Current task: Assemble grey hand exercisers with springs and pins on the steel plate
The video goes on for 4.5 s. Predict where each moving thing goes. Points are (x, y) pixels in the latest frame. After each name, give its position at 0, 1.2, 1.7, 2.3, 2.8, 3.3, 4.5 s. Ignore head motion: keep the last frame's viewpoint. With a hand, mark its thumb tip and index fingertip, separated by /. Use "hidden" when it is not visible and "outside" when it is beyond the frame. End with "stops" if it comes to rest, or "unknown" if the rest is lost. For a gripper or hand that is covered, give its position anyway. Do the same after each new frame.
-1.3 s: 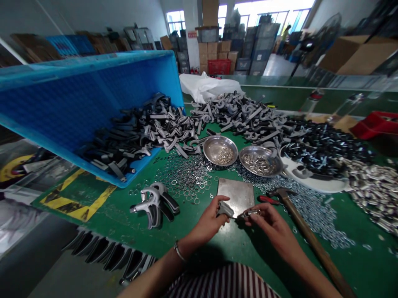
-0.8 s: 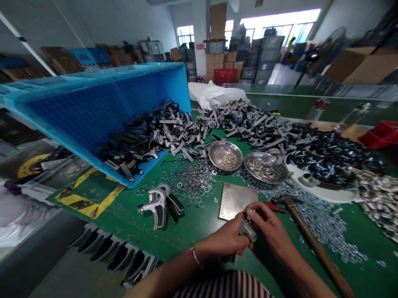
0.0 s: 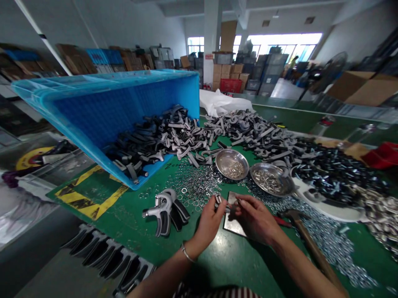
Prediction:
short grey and black exerciser handle: (219, 210) (244, 209) (248, 218) (248, 221) (240, 220) (237, 223) (249, 225)
steel coil spring: (219, 200) (241, 196) (241, 197) (244, 205) (242, 208) (237, 211) (248, 212)
adjusting screw with black knob: hidden (325, 194) (296, 199) (271, 229) (255, 226) (250, 232) (260, 228)
left hand: (225, 200)/(227, 205) (254, 200)/(252, 207) (251, 198)/(254, 206) (255, 211)/(256, 217) (250, 214)/(247, 218) (244, 217)/(243, 219) (257, 215)/(258, 215)
right hand: (240, 200)/(235, 200) (321, 198)/(315, 197) (308, 198)/(303, 192) (269, 238)/(268, 229) (255, 226)/(254, 236) (247, 240)/(251, 238) (263, 224)/(257, 243)

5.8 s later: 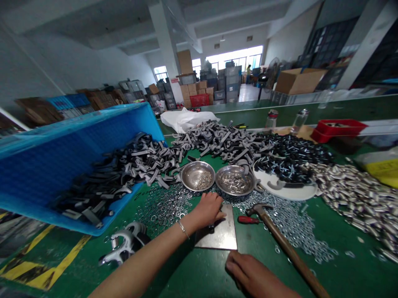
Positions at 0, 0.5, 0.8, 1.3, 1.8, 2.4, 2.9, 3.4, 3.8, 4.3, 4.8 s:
short grey and black exerciser handle: (208, 222) (208, 218) (208, 218) (209, 219) (210, 219) (209, 220) (211, 222) (210, 223) (215, 235) (218, 230) (221, 227)
steel coil spring: (213, 222) (218, 213) (218, 213) (217, 213) (218, 214) (216, 214) (218, 216) (222, 219) (226, 222) (230, 221) (234, 220)
claw hammer with wooden handle: (284, 243) (277, 234) (277, 235) (276, 235) (259, 231) (257, 235) (255, 235) (248, 221) (275, 237) stops
left hand: (225, 211)/(223, 203) (237, 180)/(236, 179) (225, 188)/(226, 188) (211, 209)/(208, 211) (211, 207)/(208, 210) (219, 226)/(213, 205) (215, 237)/(213, 213) (217, 236)/(206, 199) (218, 251)/(205, 209) (195, 165)/(199, 162) (193, 156)/(198, 154)
right hand: (226, 262)/(230, 271) (278, 242)/(273, 242) (277, 239)/(278, 237) (267, 235)/(271, 240) (250, 235)/(252, 236) (250, 239)/(255, 246) (247, 239)/(247, 239) (241, 223)/(239, 225) (223, 219)/(222, 219) unknown

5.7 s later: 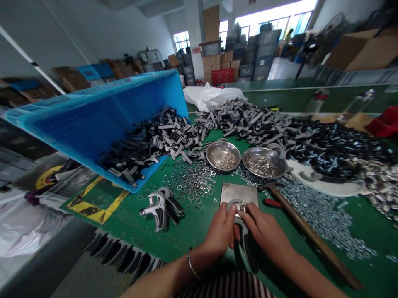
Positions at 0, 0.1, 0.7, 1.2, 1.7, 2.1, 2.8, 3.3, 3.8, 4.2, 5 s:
short grey and black exerciser handle: (234, 214) (235, 213) (239, 228) (228, 201) (228, 201) (234, 200) (236, 203) (235, 204) (235, 204) (235, 203) (232, 200)
long hooked grey exerciser handle: (244, 236) (245, 234) (243, 234) (235, 209) (235, 209) (235, 209) (238, 207) (238, 207) (238, 208) (239, 207) (236, 207)
steel coil spring: (241, 207) (242, 205) (244, 202) (245, 199) (245, 199) (245, 199) (246, 200) (246, 201) (246, 201) (247, 201) (238, 193)
adjusting screw with black knob: hidden hidden hidden (249, 215) (249, 215) (249, 215) (249, 216) (247, 216) (247, 218) (248, 217) (250, 194)
claw hammer with wooden handle: (305, 228) (305, 228) (305, 228) (305, 228) (305, 228) (305, 228) (305, 228) (305, 228) (299, 216) (294, 214) (321, 224)
left hand: (236, 204)/(237, 213) (236, 204)/(237, 213) (254, 241)/(237, 215) (256, 167)/(254, 168) (262, 163)/(264, 163) (242, 190)/(240, 192) (240, 202)/(239, 202) (241, 212)/(241, 202) (241, 211)/(242, 202) (241, 210)/(242, 202) (241, 200)/(235, 186)
right hand: (241, 211)/(243, 216) (241, 210)/(243, 217) (243, 219)/(237, 222) (267, 167)/(267, 169) (265, 164)/(264, 164) (267, 157)/(266, 156) (251, 189)/(251, 194) (252, 197)/(251, 200) (265, 199)/(275, 197) (281, 208)/(281, 206) (306, 204)/(304, 214)

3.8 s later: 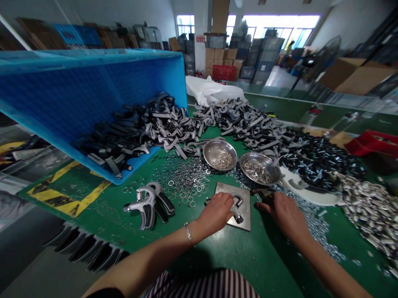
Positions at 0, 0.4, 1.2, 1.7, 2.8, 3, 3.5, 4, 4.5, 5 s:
short grey and black exerciser handle: (228, 204) (228, 203) (225, 201) (221, 200) (221, 197) (223, 200) (222, 208) stops
steel coil spring: (239, 203) (240, 202) (232, 194) (227, 189) stops
adjusting screw with black knob: (239, 219) (240, 218) (245, 197) hidden hidden hidden (217, 194) stops
claw hammer with wooden handle: (287, 220) (283, 219) (306, 229) (313, 225) stops
red-handled awl: (264, 206) (264, 206) (264, 206) (265, 200) (232, 174) (239, 173) (253, 177) hidden hidden hidden
left hand: (234, 212)/(236, 203) (234, 212)/(237, 204) (237, 202)/(230, 187) (226, 206)/(224, 193) (227, 204)/(226, 189) (228, 206)/(227, 189) (222, 165)/(221, 165) (221, 160)/(221, 157) (220, 173)/(220, 172) (226, 195)/(226, 196)
right hand: (258, 202)/(267, 200) (274, 213)/(273, 210) (297, 210)/(293, 220) (267, 207)/(269, 209) (229, 180)/(228, 182) (241, 173)/(233, 179) (249, 177)/(249, 177) (222, 162)/(223, 159) (220, 160)/(221, 155) (244, 193)/(244, 196)

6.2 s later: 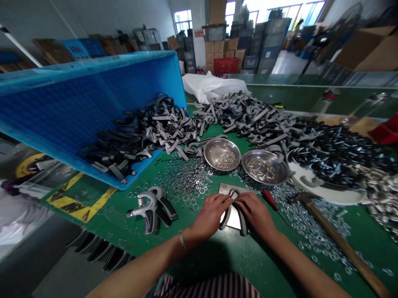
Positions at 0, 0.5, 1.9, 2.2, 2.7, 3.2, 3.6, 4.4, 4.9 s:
claw hammer with wooden handle: (333, 234) (333, 234) (335, 222) (267, 215) (283, 219) (277, 224) (273, 227) (277, 226) (276, 209)
left hand: (224, 210)/(235, 200) (222, 197)/(227, 195) (221, 157)/(222, 157) (222, 156)/(225, 155) (228, 203)/(230, 203) (232, 212)/(235, 210) (234, 196)/(234, 196) (237, 187)/(234, 189) (232, 204)/(236, 201)
right hand: (237, 201)/(234, 202) (243, 211)/(231, 202) (326, 227)/(331, 224) (267, 229)/(255, 207) (283, 228)/(280, 205) unknown

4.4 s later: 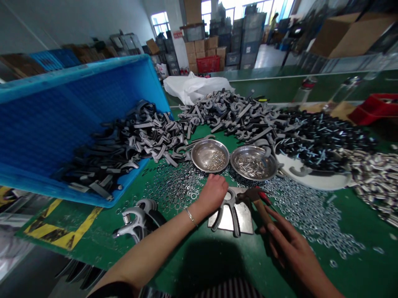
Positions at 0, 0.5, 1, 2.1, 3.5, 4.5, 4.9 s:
short grey and black exerciser handle: (219, 214) (221, 210) (223, 209) (220, 213) (222, 212) (219, 211) (212, 208)
long hooked grey exerciser handle: (234, 214) (235, 214) (236, 214) (233, 217) (233, 216) (232, 220) (226, 215)
claw hammer with wooden handle: (269, 223) (265, 207) (254, 203) (259, 216) (265, 220) (285, 238) (290, 254)
left hand: (227, 188)/(225, 190) (224, 206)/(228, 202) (226, 208)/(228, 203) (223, 213)/(225, 205) (224, 214)/(228, 211) (219, 220)/(217, 212) (212, 214)/(212, 211)
right hand: (269, 224)/(267, 207) (266, 213)/(259, 193) (257, 204)/(243, 187) (267, 228)/(250, 207) (267, 227)/(259, 207) (292, 244)/(284, 226) (266, 201)/(270, 203)

